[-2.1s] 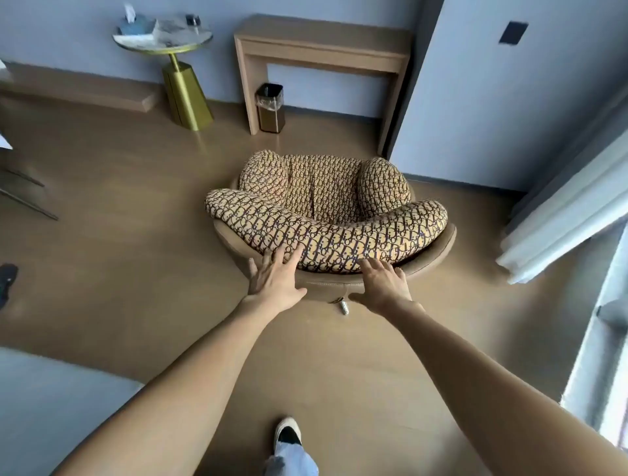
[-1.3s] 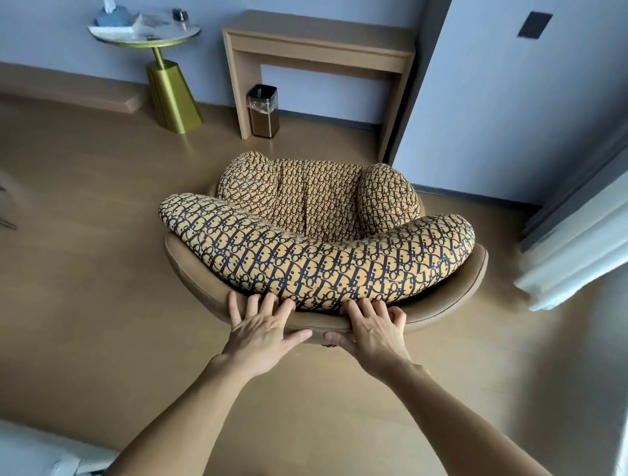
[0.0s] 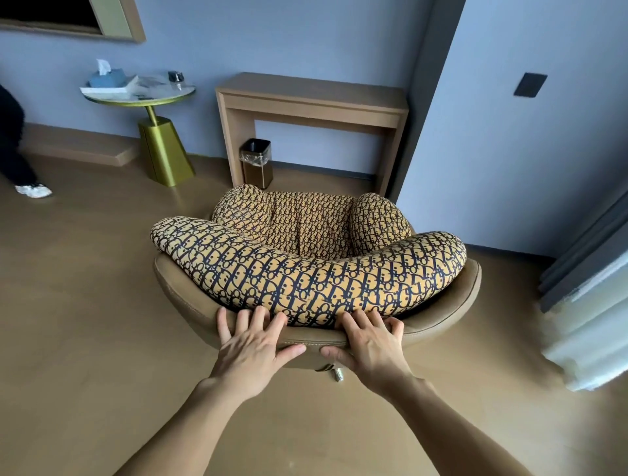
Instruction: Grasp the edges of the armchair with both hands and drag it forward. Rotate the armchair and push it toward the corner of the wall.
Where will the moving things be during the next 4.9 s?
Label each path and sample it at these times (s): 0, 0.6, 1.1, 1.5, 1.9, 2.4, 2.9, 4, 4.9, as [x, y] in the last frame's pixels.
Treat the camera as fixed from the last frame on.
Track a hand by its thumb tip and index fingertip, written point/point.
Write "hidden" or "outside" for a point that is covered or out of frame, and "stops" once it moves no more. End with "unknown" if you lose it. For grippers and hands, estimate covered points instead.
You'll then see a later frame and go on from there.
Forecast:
patterned tan and navy armchair: [314, 270] [311, 228] [311, 211] [315, 201] [315, 200] [317, 200] [315, 210] [315, 210] [307, 209]
left hand: [303, 343]/[283, 327] [299, 256]/[285, 253] [304, 225]/[291, 222] [308, 205]/[294, 205] [313, 197]/[299, 199] [289, 215]/[293, 186] [209, 169]/[218, 147] [181, 120]/[196, 118] [229, 178]/[239, 173]
right hand: [321, 348]/[341, 324] [314, 262]/[330, 254] [316, 227]/[330, 225] [317, 207]/[329, 208] [323, 200]/[335, 200] [335, 209]/[334, 188] [278, 182]/[278, 177] [199, 140]/[208, 142] [227, 185]/[236, 182]

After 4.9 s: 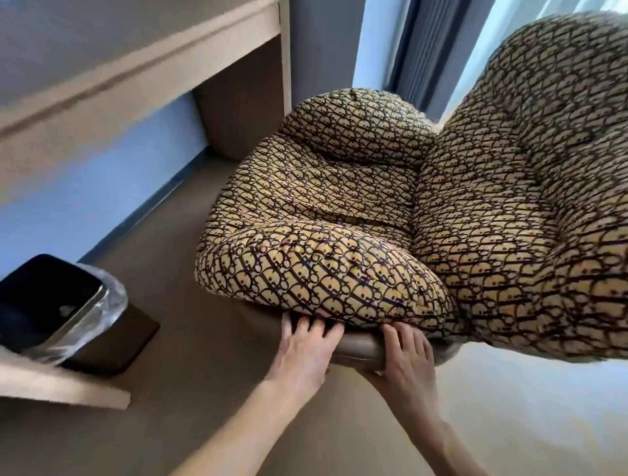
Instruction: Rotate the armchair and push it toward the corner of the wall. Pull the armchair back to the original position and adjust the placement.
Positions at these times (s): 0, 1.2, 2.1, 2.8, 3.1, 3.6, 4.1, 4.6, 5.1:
patterned tan and navy armchair: [422, 216] [446, 212] [435, 220] [410, 221] stops
left hand: [321, 365]/[335, 322] [302, 350]/[308, 327] [281, 354]/[289, 332] outside/[318, 334] unknown
right hand: [358, 372]/[383, 332] [336, 358]/[357, 334] [314, 368]/[335, 347] outside/[506, 407] unknown

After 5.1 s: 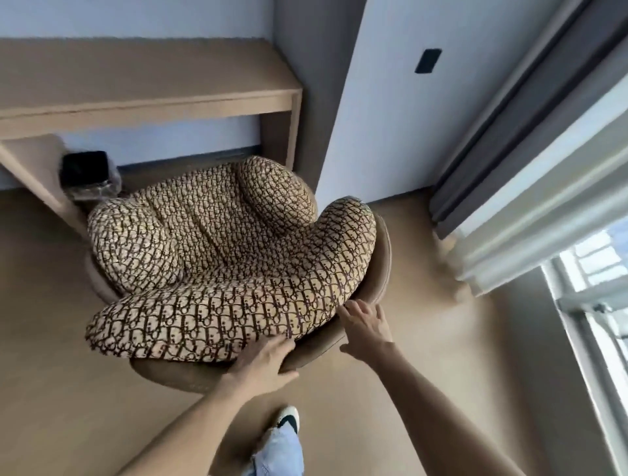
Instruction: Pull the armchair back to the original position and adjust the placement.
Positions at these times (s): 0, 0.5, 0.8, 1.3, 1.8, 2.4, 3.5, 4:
patterned tan and navy armchair: [250, 273] [255, 276] [248, 276] [237, 284] [227, 281] [222, 266] [211, 256] [210, 241]
left hand: [299, 372]/[291, 348] [323, 356]/[297, 345] [330, 360]/[276, 349] [292, 355]/[266, 340] [290, 376]/[243, 366] [245, 363]/[234, 371] [235, 335]/[230, 341] [224, 307]/[221, 310]
right hand: [338, 348]/[338, 307] [343, 332]/[345, 298] [345, 342]/[339, 311] [340, 349]/[339, 326] [316, 367]/[321, 335] [314, 332]/[321, 332] [307, 306]/[313, 307] [294, 281]/[301, 282]

